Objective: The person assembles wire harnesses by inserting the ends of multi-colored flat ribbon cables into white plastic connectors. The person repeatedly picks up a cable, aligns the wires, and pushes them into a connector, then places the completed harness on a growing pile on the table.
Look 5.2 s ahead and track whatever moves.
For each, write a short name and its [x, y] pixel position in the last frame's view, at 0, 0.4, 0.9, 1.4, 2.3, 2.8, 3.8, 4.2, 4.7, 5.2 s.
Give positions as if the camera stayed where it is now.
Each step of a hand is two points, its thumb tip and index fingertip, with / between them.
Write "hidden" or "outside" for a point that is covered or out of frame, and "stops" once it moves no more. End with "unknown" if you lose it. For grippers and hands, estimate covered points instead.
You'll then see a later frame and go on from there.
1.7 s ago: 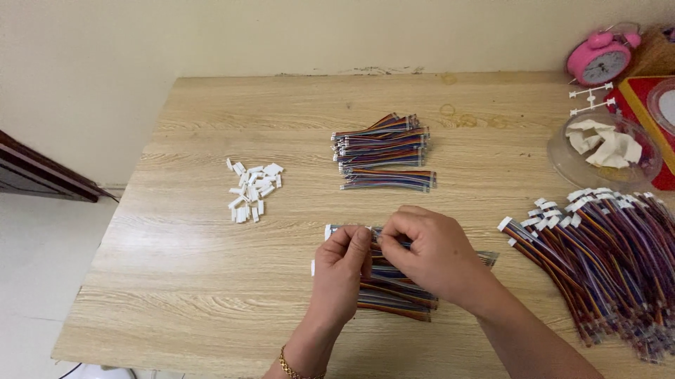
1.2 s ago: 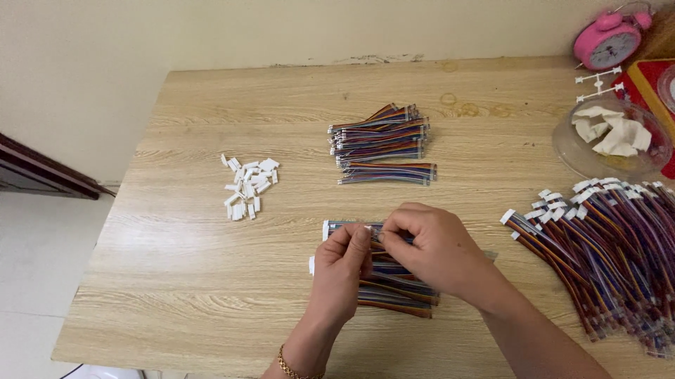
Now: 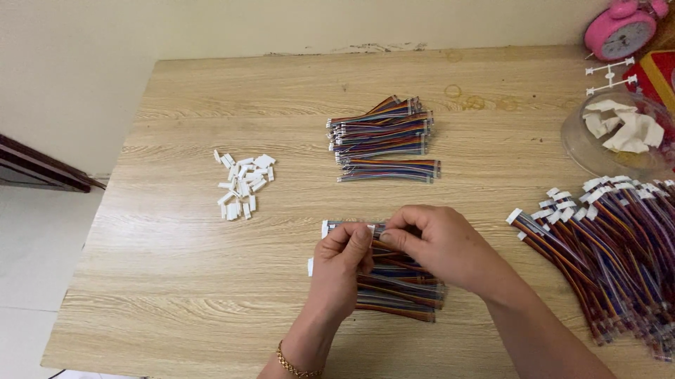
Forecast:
multi-colored ribbon cable: [424, 242] [425, 242] [422, 246] [426, 253] [376, 246] hidden hidden hidden hidden hidden
white plastic connector: [371, 230] [369, 228] [365, 237] [358, 243] [319, 247] hidden hidden hidden hidden hidden
multi-colored ribbon cable: [391, 164] [391, 164] [391, 164] [391, 164] [392, 160] [337, 191] [337, 201] [333, 206] [334, 206] [352, 200]
left hand: [362, 227]/[373, 234] [363, 226]/[372, 239] [360, 229]/[369, 230] [356, 245]/[362, 244] [335, 242]/[332, 230] [366, 223]/[376, 210] [358, 209]/[369, 214] [375, 218]/[387, 226] [366, 213]/[377, 223] [328, 197]/[338, 197]
right hand: [384, 237]/[386, 239] [379, 237]/[387, 238] [378, 238]/[386, 236] [365, 253]/[377, 250] [430, 168]/[439, 162] [401, 200]/[404, 192] [397, 215]/[398, 224] [396, 218]/[398, 226] [398, 220]/[402, 230] [410, 216]/[411, 228]

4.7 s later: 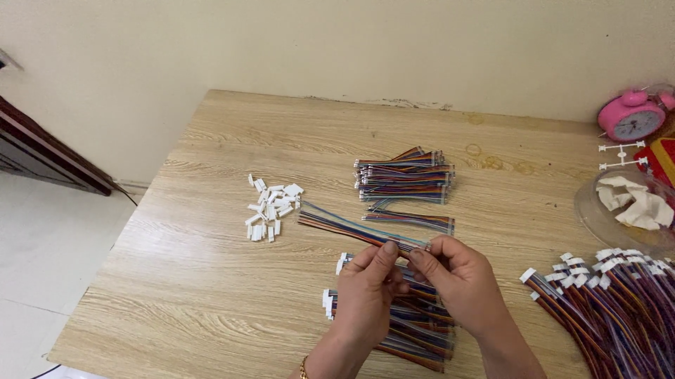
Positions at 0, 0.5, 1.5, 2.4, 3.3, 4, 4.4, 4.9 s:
multi-colored ribbon cable: [363, 233] [378, 230] [396, 251] [422, 256] [408, 261] [419, 268] stops
white plastic connector: hidden hidden hidden hidden hidden hidden [342, 244] [376, 268]
left hand: [389, 245]/[398, 255] [352, 224]/[361, 225] [376, 237]/[385, 240] [361, 237]/[385, 241] [377, 247]/[385, 251] [289, 225]/[279, 227] [340, 249]/[341, 247] [374, 268]/[383, 264]
right hand: [417, 256]/[420, 266] [429, 254]/[428, 265] [393, 246]/[383, 235] [394, 254]/[393, 262] [388, 256]/[381, 261] [391, 260]/[388, 270] [393, 259]/[389, 268] [391, 265]/[387, 272]

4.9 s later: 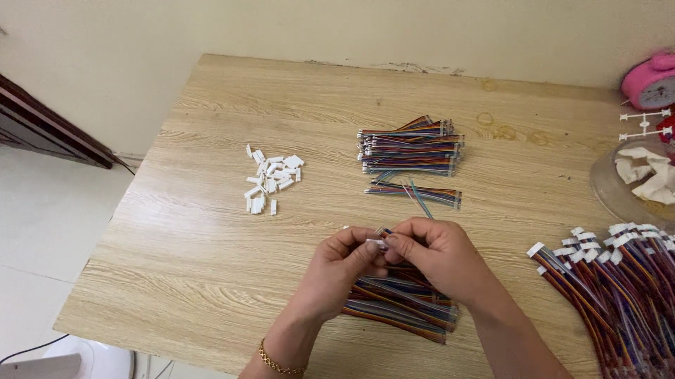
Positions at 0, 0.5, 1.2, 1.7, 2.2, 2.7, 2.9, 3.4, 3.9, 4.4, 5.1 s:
multi-colored ribbon cable: [422, 244] [422, 245] [432, 252] [441, 252] [449, 253] [452, 252] stops
white plastic connector: [377, 244] [374, 233] [367, 232] [372, 233] [376, 237] [377, 236] stops
left hand: [374, 244]/[384, 240] [365, 233]/[375, 223] [360, 231]/[368, 224] [362, 229]/[371, 223] [369, 234]/[378, 225] [373, 237]/[378, 226] [373, 237]/[379, 226] [377, 238]/[382, 228] [372, 235]/[380, 225] [377, 239]/[383, 226] [379, 239]/[383, 225]
right hand: [392, 240]/[389, 248] [393, 239]/[385, 244] [393, 246]/[392, 253] [393, 250]/[397, 255] [391, 250]/[403, 261] stops

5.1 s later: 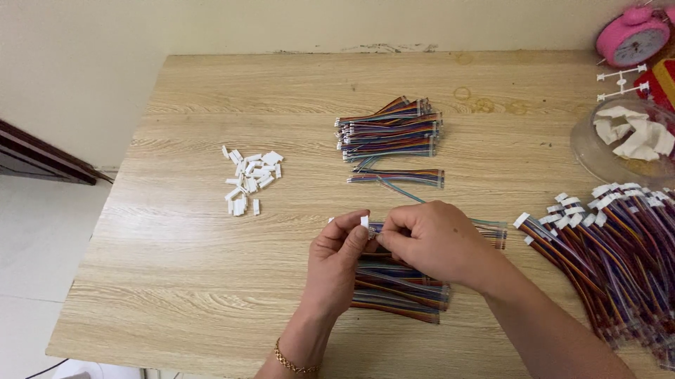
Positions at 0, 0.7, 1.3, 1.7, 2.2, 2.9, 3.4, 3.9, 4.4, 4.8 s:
multi-colored ribbon cable: [439, 233] [441, 236] [442, 233] [441, 234] [436, 234] [425, 236] [426, 236] [436, 235] [441, 233] [446, 232]
right hand: [382, 240]/[390, 245] [386, 235]/[384, 227] [383, 240]/[394, 238] [384, 239]/[392, 240] [381, 234]/[383, 238] [381, 225]/[379, 227] [378, 226]/[378, 231] [381, 230]/[385, 235] stops

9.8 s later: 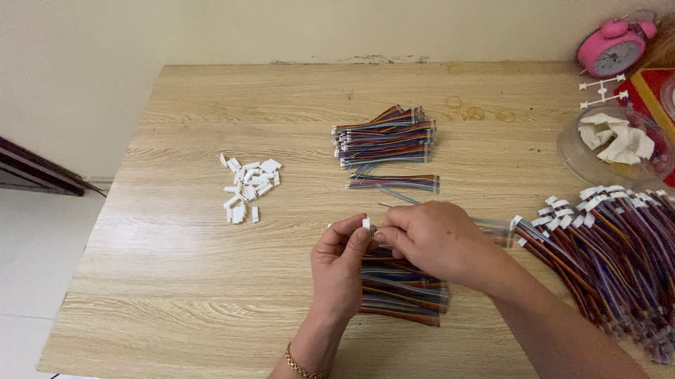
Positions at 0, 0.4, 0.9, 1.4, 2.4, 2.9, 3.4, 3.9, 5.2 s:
multi-colored ribbon cable: [442, 232] [440, 229] [432, 235] [434, 236] [429, 238] [429, 237] [428, 234] [421, 213] [427, 211]
white plastic connector: [366, 225] [369, 226] [363, 224] [363, 225] [367, 229] [367, 228] [370, 227] [352, 216] [355, 220]
left hand: [364, 230]/[365, 220] [366, 233]/[367, 223] [359, 228]/[361, 218] [358, 228]/[362, 219] [360, 231]/[367, 222] [362, 230]/[369, 223] [365, 234]/[371, 227] [345, 217]/[351, 214] [351, 223]/[355, 219]
right hand: [380, 237]/[386, 243] [377, 235]/[389, 243] [378, 236]/[383, 243] [377, 240]/[381, 244] [379, 245]/[381, 251] [379, 246]/[383, 247] [379, 245]/[385, 248] [374, 233]/[369, 215] [371, 232]/[376, 226]

